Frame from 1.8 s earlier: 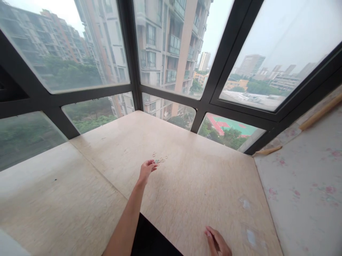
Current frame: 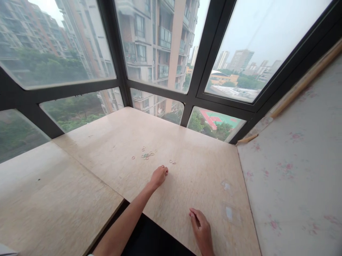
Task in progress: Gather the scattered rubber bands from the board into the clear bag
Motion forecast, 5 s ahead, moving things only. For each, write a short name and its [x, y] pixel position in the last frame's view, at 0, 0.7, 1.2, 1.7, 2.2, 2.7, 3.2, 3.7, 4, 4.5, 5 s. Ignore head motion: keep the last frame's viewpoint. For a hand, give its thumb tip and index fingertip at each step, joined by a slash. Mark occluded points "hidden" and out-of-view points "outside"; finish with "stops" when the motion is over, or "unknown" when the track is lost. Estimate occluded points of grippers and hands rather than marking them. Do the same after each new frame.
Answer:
left hand: [165, 173]/[167, 174] [139, 165]/[138, 163] [126, 164]/[127, 162] [171, 165]/[174, 164] [174, 163]/[174, 165] [174, 167]/[173, 166] [175, 164]/[174, 167] [174, 164]/[174, 165] [171, 161]/[172, 160] [149, 156]/[150, 153] [144, 152]/[143, 153]

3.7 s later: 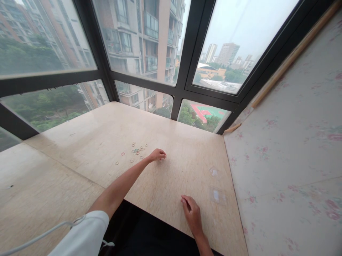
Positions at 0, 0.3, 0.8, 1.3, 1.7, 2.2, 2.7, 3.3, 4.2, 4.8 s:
left hand: [165, 157]/[166, 157] [162, 154]/[163, 153] [139, 151]/[141, 148] [134, 148]/[132, 149] [120, 148]/[117, 146] [113, 149]/[109, 148] [133, 145]/[130, 147] [136, 146]/[134, 144] [142, 152]/[143, 149] [136, 145]/[137, 146]

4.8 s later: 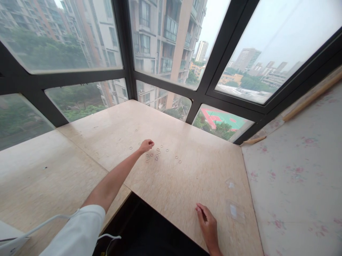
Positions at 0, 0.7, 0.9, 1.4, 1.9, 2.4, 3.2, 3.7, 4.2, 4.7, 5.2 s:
left hand: [153, 144]/[153, 145] [125, 146]/[126, 144] [144, 148]/[146, 145] [160, 151]/[159, 151] [153, 151]/[154, 152] [136, 142]/[137, 142] [149, 146]/[150, 145] [147, 144]/[148, 145] [125, 148]/[123, 146] [164, 166]/[166, 164] [189, 187]/[190, 185]

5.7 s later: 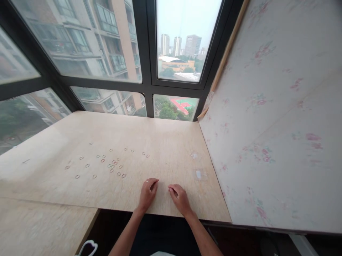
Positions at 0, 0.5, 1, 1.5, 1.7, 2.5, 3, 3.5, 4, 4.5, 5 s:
olive rubber band: [119, 174] [119, 174] [119, 174] [119, 174] [119, 174] [119, 174] [119, 174] [119, 174] [119, 174] [119, 174] [141, 177]
left hand: [155, 182]/[157, 181] [126, 172]/[126, 169] [119, 171]/[119, 166] [121, 180]/[123, 172] [122, 181]/[121, 174] [125, 175]/[126, 176] [179, 183]/[179, 180] [197, 169]/[198, 171] [178, 172]/[179, 169] [166, 194]/[172, 193] [163, 198]/[170, 195]
right hand: [171, 189]/[167, 187] [170, 191]/[167, 189] [170, 191]/[168, 189] [170, 192]/[169, 189] [170, 193]/[168, 190] [169, 191]/[167, 189] [177, 195]/[173, 196] [193, 202]/[188, 201] [191, 204]/[186, 203] [173, 186]/[171, 184] [141, 177]/[139, 178]

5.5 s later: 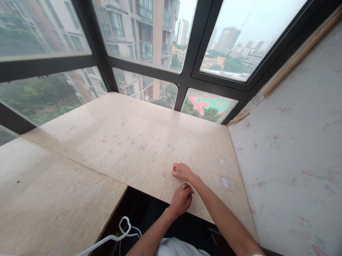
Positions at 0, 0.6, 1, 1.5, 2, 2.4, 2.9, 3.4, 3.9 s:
olive rubber band: [173, 171] [233, 177] [225, 180] hidden hidden hidden hidden hidden hidden
left hand: [189, 195]/[196, 195] [191, 192]/[196, 194] [191, 192]/[196, 194] [168, 169]/[170, 168] [134, 158]/[134, 153] [108, 154]/[107, 150] [110, 152]/[111, 154] [110, 155]/[111, 156] [112, 155]/[111, 155]
right hand: [175, 172]/[175, 172] [233, 175]/[232, 175] [225, 180]/[222, 179] [206, 189]/[204, 189] stops

